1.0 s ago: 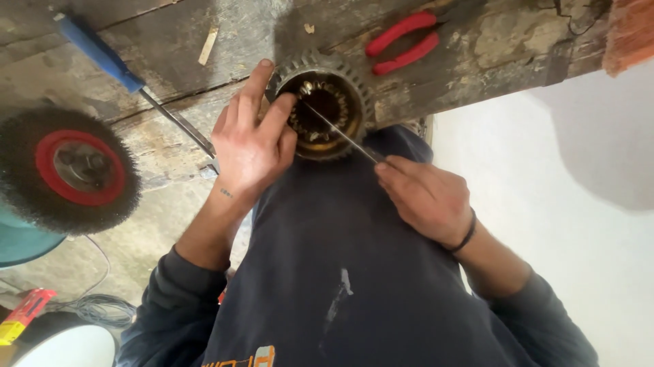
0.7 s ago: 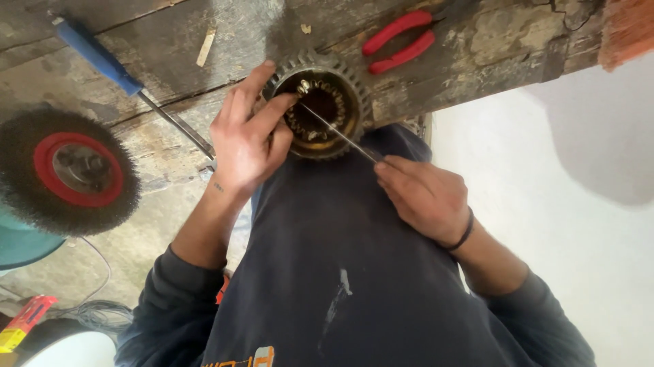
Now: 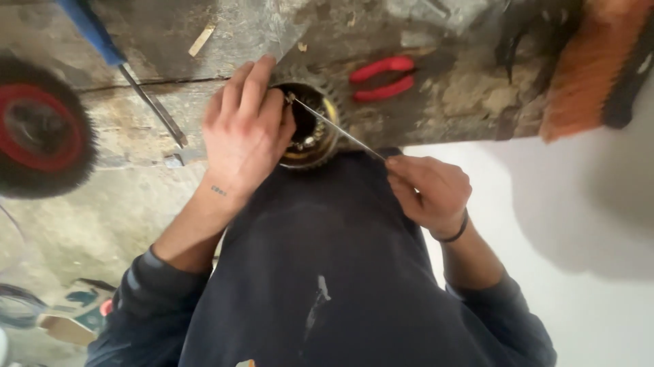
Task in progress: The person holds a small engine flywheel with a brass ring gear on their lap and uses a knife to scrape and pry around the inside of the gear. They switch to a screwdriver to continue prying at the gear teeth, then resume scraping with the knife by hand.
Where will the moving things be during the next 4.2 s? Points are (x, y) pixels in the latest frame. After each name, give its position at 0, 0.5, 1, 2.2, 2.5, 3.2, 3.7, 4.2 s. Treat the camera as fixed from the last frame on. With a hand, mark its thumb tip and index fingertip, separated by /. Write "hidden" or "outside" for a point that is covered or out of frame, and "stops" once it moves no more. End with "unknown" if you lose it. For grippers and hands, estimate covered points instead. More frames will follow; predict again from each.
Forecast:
black-handled knife: (366, 149) (399, 100) (423, 110) (305, 214) (271, 209) (284, 185) (285, 183) (285, 173)
left hand: (282, 107)/(274, 97) (196, 108)/(180, 107) (267, 147)/(258, 132) (262, 165)/(255, 152) (288, 191)/(278, 163) (304, 155)/(285, 131) (303, 152)/(288, 131) (300, 151)/(287, 123)
right hand: (391, 170)/(393, 163) (440, 120)/(442, 107) (468, 150)/(476, 112) (302, 232)/(308, 235) (262, 256)/(258, 250) (284, 292)/(289, 244) (281, 284)/(289, 239) (294, 271)/(297, 228)

